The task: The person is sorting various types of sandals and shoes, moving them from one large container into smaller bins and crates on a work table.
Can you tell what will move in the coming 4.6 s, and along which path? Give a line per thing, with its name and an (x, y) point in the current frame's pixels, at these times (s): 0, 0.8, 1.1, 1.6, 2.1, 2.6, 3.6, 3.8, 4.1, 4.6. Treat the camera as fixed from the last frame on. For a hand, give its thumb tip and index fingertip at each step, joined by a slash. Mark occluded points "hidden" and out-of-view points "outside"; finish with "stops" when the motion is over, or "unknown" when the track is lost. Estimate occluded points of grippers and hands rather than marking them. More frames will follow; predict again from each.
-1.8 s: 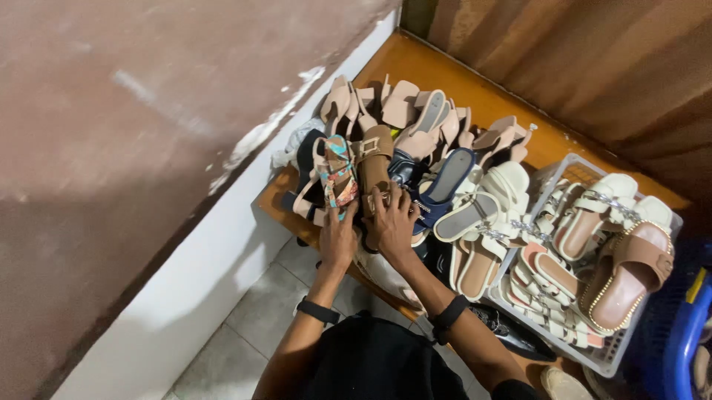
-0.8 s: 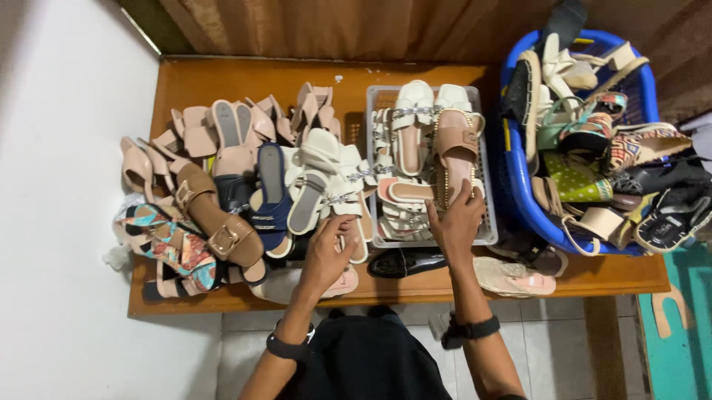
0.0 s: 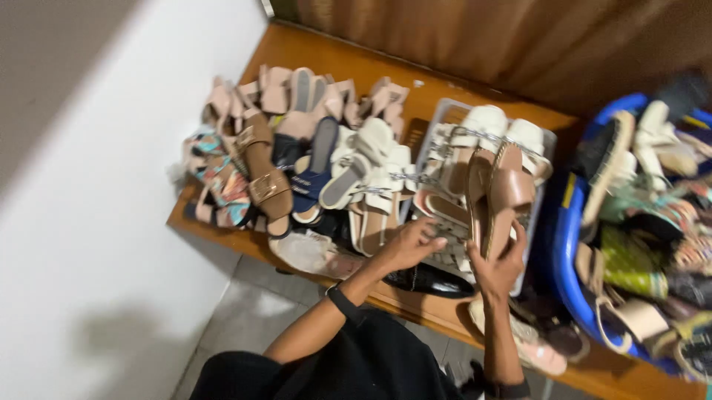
tan studded slide sandal: (506, 198) (336, 154) (332, 147) (319, 150) (333, 146) (333, 146) (333, 146) (333, 146) (333, 146) hidden
tan studded slide sandal: (479, 194) (273, 173) (263, 170) (259, 170) (250, 156) (247, 159) (247, 159) (247, 159) (247, 159) hidden
white jeweled slide sandal: (447, 209) (447, 209) (447, 209) (447, 209) (447, 209) (447, 209) (468, 239) (442, 264) (378, 316) outside
left hand: (443, 242)/(435, 219) (261, 193)/(243, 177) (240, 177)/(219, 155) (247, 179)/(211, 157) (257, 174)/(237, 146) (391, 224)/(395, 208) (421, 236)/(408, 214) (394, 282)/(386, 264) (329, 370)/(318, 353) outside
right hand: (470, 242)/(514, 219) (327, 202)/(353, 166) (326, 192)/(339, 159) (317, 189)/(324, 159) (354, 207)/(378, 181) (474, 246)/(501, 233) (534, 260)/(537, 249) (503, 272)/(504, 249) (430, 303)/(423, 280) outside

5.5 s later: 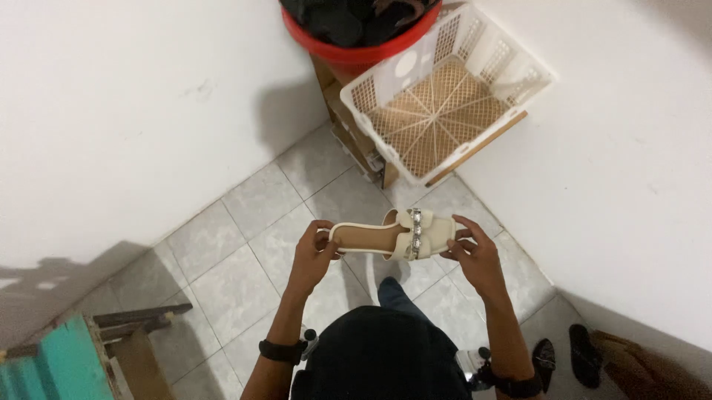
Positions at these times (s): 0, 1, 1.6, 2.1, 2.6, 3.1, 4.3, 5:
white jeweled slide sandal: (394, 237) (377, 120) (368, 152) stops
left hand: (337, 236)/(334, 225) (344, 99)/(347, 80) (347, 133)/(345, 120) (347, 131)/(343, 126) (352, 99)/(361, 93) (395, 117)/(411, 114) outside outside
right hand: (448, 242)/(451, 218) (402, 133)/(420, 128) (385, 162)/(405, 166) (386, 167)/(404, 168) (391, 135)/(410, 138) (421, 197)/(447, 202) outside outside

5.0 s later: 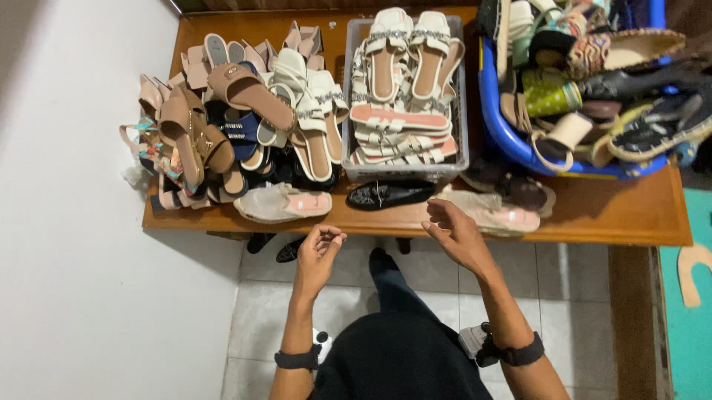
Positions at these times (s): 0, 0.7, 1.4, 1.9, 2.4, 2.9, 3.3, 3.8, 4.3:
white jeweled slide sandal: (400, 118) (400, 118) (403, 104) (396, 97) (308, 148) (232, 328) outside outside outside
left hand: (340, 238)/(340, 233) (360, 113)/(354, 113) (369, 102)/(366, 90) (343, 88)/(326, 71) (248, 161)/(245, 162) outside outside outside outside
right hand: (425, 223)/(430, 201) (432, 107)/(443, 91) (442, 101)/(435, 76) (434, 100)/(428, 95) (343, 137)/(340, 133) (241, 304)/(239, 299) outside outside outside

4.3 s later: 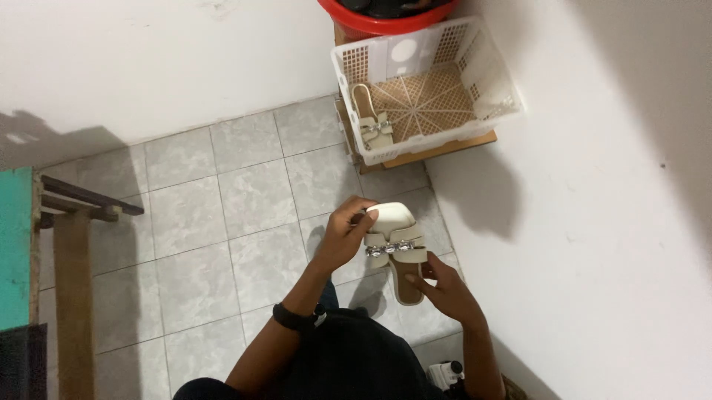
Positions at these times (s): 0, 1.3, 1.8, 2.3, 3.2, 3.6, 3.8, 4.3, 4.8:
white jeweled slide sandal: (397, 250) (372, 103) (383, 94) (386, 109) (386, 125) (388, 123) stops
left hand: (376, 214)/(380, 211) (335, 58)/(345, 42) (359, 67)/(360, 49) (371, 80)/(368, 63) (370, 99)/(372, 84) (372, 102)/(375, 94) (370, 104)/(383, 93) (365, 111)/(375, 105) (358, 110)/(369, 100)
right hand: (408, 276)/(413, 256) (375, 133)/(400, 118) (385, 101)/(402, 95) (386, 120)/(409, 115) (384, 127)/(404, 129) (382, 129)/(394, 129) (374, 133)/(389, 125) stops

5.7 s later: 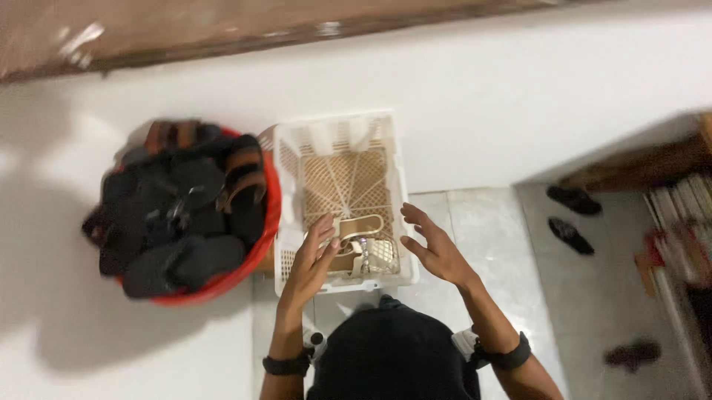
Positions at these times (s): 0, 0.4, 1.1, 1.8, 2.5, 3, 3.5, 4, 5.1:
left hand: (337, 240)/(329, 215) (383, 275)/(386, 247) outside outside outside outside outside outside outside
right hand: (402, 238)/(405, 205) (468, 295)/(481, 260) outside outside outside outside outside outside outside

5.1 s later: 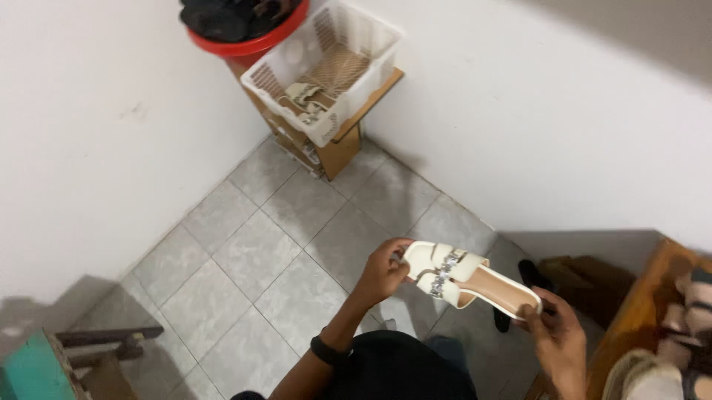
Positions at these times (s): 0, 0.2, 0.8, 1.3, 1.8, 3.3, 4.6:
white jeweled slide sandal: (469, 279) (430, 261) (404, 168) (385, 130) (313, 69) (306, 38) (326, 79)
left hand: (408, 265)/(413, 243) (367, 259)/(367, 237) (354, 152)/(350, 149) (339, 115)/(338, 114) (271, 74)/(268, 72) (264, 4)/outside (302, 62)/(295, 51)
right hand: (529, 309)/(538, 294) (483, 272)/(487, 257) (446, 149)/(445, 137) (414, 86)/(419, 75) (298, 82)/(305, 73) (311, 22)/(322, 17) (315, 57)/(332, 56)

